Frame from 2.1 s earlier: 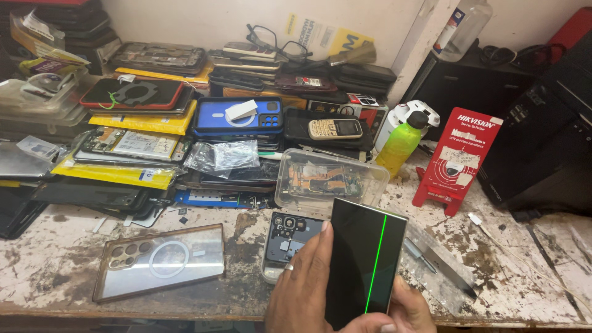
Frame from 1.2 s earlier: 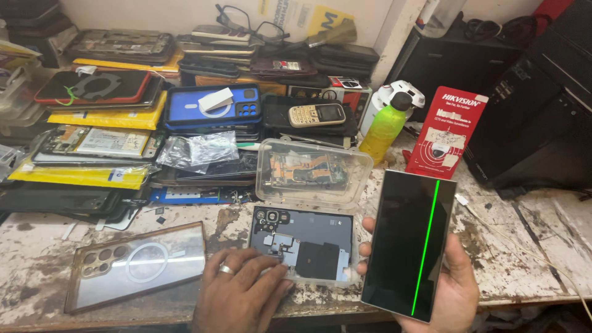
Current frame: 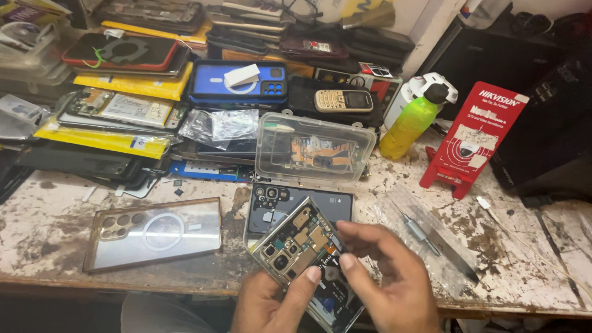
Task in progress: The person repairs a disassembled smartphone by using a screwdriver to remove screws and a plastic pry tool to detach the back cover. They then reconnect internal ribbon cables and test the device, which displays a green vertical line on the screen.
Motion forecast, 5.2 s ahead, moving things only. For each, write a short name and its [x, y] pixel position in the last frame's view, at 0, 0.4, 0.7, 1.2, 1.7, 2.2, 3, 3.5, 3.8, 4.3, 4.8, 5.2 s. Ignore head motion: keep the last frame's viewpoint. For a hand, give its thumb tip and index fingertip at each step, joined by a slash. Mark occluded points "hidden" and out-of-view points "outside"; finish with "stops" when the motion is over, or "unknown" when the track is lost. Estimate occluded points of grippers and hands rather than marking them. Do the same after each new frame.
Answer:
Samsung smartphone without back cover: [313, 268] [320, 274] [317, 268] [307, 259] [269, 280] [239, 284] [225, 269] [240, 267] [273, 252] [283, 247] [289, 246] [339, 235]
left hand: [311, 274]/[320, 253] [319, 280]/[329, 259] [315, 275]/[327, 256] [297, 259]/[311, 250] [275, 275]/[273, 249] [166, 271]/[244, 229] [155, 254]/[232, 212] [169, 259]/[245, 211] [203, 247]/[270, 198] [284, 239]/[296, 207] [298, 254]/[295, 206] [298, 249]/[295, 210]
right hand: [343, 262]/[343, 229] [336, 254]/[336, 238] [337, 248]/[333, 234] [353, 277]/[346, 248] [322, 305]/[320, 277] [300, 308]/[298, 288] [387, 252]/[390, 247] [346, 283]/[350, 261] [310, 289]/[299, 259] [294, 306]/[305, 250] [318, 285]/[315, 249] [389, 258]/[330, 234]

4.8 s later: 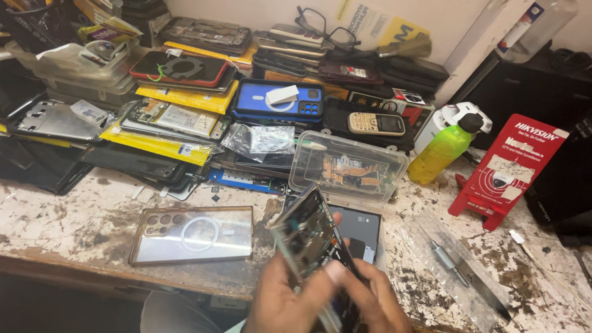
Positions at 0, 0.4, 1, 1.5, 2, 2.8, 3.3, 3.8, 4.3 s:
Samsung smartphone without back cover: [317, 262] [367, 256] [377, 267] [419, 261] [419, 262] [427, 256] [432, 255] [425, 258] [423, 257]
left hand: [328, 271]/[326, 223] [325, 265]/[324, 227] [330, 276]/[331, 235] [297, 309]/[308, 287] [295, 311]/[306, 293] [305, 315]/[312, 298] [308, 309]/[312, 297] [289, 319]/[298, 306] [287, 322]/[296, 306]
right hand: [341, 305]/[341, 267] [418, 284]/[358, 255] [428, 278]/[368, 262] [464, 280]/[407, 247] [462, 282]/[403, 250] [467, 275]/[414, 244] [473, 277]/[415, 245] [470, 280]/[404, 252] [470, 279]/[403, 251]

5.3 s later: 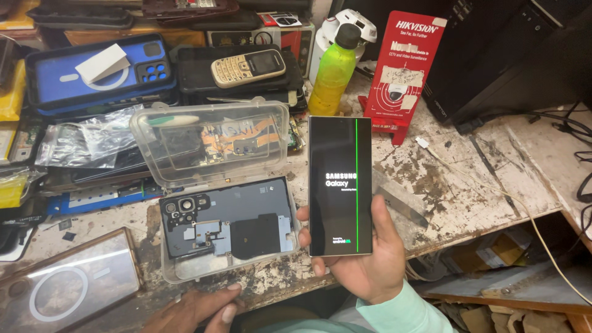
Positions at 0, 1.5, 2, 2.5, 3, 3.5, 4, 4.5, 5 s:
Samsung smartphone without back cover: [340, 186] [337, 181] [345, 179] [346, 182] [345, 184] [346, 186] [346, 189] [350, 189] [250, 281]
left hand: [234, 308]/[237, 288] [340, 285]/[335, 248] [342, 283]/[337, 250] [342, 282]/[344, 257] [345, 282]/[345, 258] [311, 289]/[298, 265] [220, 282]/[215, 261] [235, 273]/[226, 252] [227, 281]/[236, 228]
right hand: [383, 196]/[323, 188] [380, 192]/[321, 182] [388, 193]/[324, 183] [390, 200]/[325, 189] [389, 202]/[323, 193] [390, 200]/[326, 188] [391, 199]/[335, 176] [388, 207]/[340, 177] [276, 286]/[264, 265]

